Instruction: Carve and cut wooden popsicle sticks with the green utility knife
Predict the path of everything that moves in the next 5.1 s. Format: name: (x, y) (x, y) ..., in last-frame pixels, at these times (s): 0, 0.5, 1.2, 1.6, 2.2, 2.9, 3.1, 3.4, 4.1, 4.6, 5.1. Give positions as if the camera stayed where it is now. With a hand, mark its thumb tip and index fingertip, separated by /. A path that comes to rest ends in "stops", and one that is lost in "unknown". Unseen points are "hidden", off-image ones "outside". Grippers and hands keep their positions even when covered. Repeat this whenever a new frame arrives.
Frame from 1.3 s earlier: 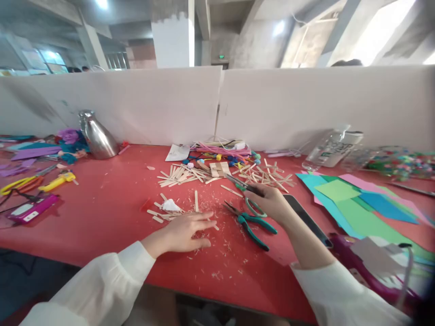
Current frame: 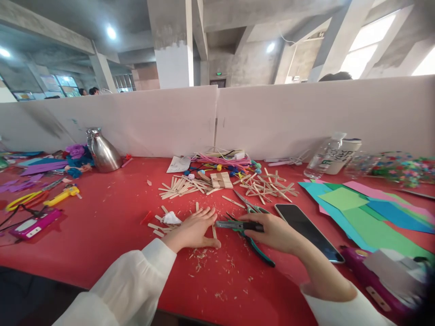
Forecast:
green and black utility knife: (241, 225) (246, 230) (243, 237) (243, 239) (238, 236) (241, 234) (244, 238) (237, 241) (244, 241) (243, 240) (239, 240)
right hand: (248, 230)/(237, 220) (256, 231)/(241, 223) (251, 238)/(241, 232) (248, 239)/(242, 238) (247, 244)/(238, 235) (245, 236)/(241, 239) (247, 239)/(244, 238) (245, 246)/(236, 234) (248, 243)/(243, 238) (251, 246)/(241, 234) (247, 244)/(237, 234)

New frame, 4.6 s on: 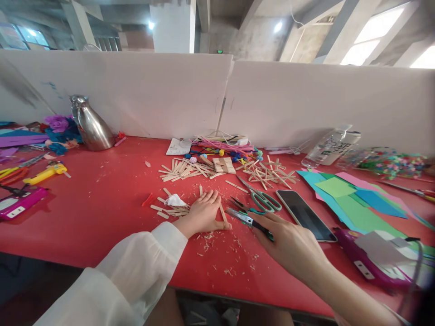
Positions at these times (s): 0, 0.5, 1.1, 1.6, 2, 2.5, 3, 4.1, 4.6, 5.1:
green and black utility knife: (251, 222) (247, 221) (244, 217) (249, 219) (242, 224) (249, 225) (243, 227) (244, 228) (249, 226) (244, 228)
right hand: (260, 227)/(249, 216) (258, 225)/(245, 216) (251, 223)/(239, 217) (253, 220)/(247, 216) (258, 239)/(242, 221) (253, 228)/(246, 223) (256, 240)/(245, 223) (263, 245)/(239, 227) (252, 230)/(245, 221) (266, 245)/(240, 229)

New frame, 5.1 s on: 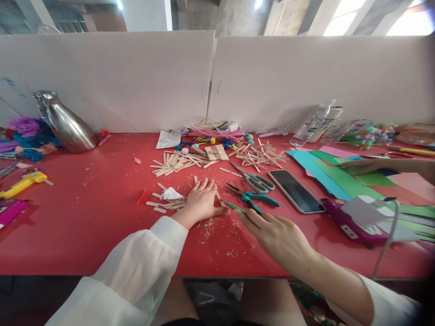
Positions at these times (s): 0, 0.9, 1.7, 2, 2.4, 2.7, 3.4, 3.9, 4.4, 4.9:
green and black utility knife: (241, 212) (250, 211) (242, 202) (246, 206) (244, 216) (246, 213) (242, 219) stops
notched wooden popsicle stick: (220, 200) (221, 201) (221, 201) (221, 201) (217, 201) (220, 193) (213, 200) (211, 202) stops
left hand: (230, 209)/(216, 184) (232, 210)/(217, 185) (230, 210)/(217, 185) (231, 210)/(216, 185) (227, 213)/(213, 183) (215, 201)/(208, 187) (211, 202)/(207, 192) (212, 207)/(216, 191) stops
right hand: (263, 225)/(238, 214) (254, 214)/(245, 204) (248, 206)/(232, 198) (248, 210)/(238, 202) (246, 222)/(239, 208) (248, 224)/(243, 209) (245, 228)/(239, 211) (245, 231)/(237, 212) stops

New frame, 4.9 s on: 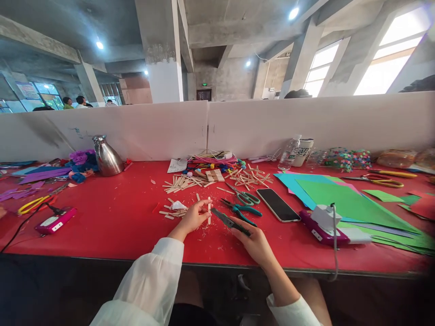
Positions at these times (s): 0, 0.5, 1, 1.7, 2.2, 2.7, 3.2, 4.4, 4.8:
notched wooden popsicle stick: (209, 211) (209, 208) (209, 208) (209, 209) (209, 209) (210, 207) (209, 209) (212, 202) (210, 206)
left hand: (210, 214)/(213, 202) (210, 209)/(211, 208) (210, 208)/(211, 210) (210, 208)/(210, 211) (210, 207)/(211, 210) (210, 207)/(211, 209) (210, 209)/(210, 212) (214, 197)/(212, 202) (213, 200)/(209, 203)

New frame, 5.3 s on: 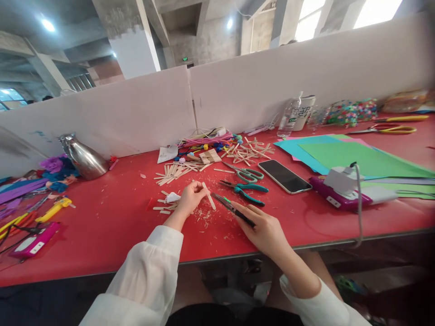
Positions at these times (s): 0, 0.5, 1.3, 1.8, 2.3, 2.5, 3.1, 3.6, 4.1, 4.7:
green and black utility knife: (233, 209) (231, 210) (235, 208) (233, 208) (233, 208) (236, 207) (236, 208) (234, 207) (235, 207) (244, 213)
notched wooden popsicle stick: (209, 196) (209, 196) (212, 192) (211, 191) (211, 190) (207, 186) (211, 189) (211, 190) (212, 191) (217, 210)
left hand: (209, 190)/(206, 191) (210, 189)/(206, 191) (215, 197)/(213, 191) (214, 194)/(212, 190) (212, 194)/(213, 192) (208, 192)/(208, 189) (215, 191)/(210, 191) (214, 193)/(212, 194) (214, 193)/(212, 193) (214, 202)/(215, 194)
right hand: (240, 215)/(232, 203) (238, 216)/(229, 203) (241, 214)/(233, 201) (240, 214)/(232, 201) (241, 214)/(233, 201) (242, 213)/(234, 201) (242, 213)/(234, 200) (241, 213)/(233, 201) (241, 214)/(232, 201) (250, 216)/(234, 206)

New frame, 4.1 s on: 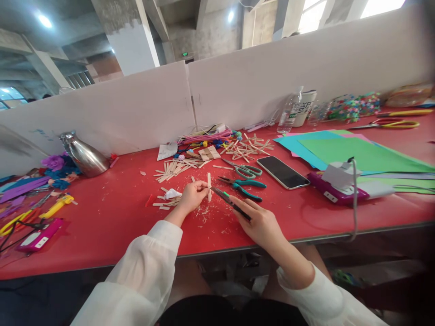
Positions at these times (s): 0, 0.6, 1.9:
green and black utility knife: (232, 203) (241, 208) (232, 203)
notched wooden popsicle stick: (209, 187) (214, 206) (216, 207)
left hand: (212, 190)/(210, 189) (211, 198)/(212, 191) (216, 252)/(220, 212)
right hand: (237, 209)/(229, 197) (247, 211)/(230, 202) (245, 203)/(225, 199)

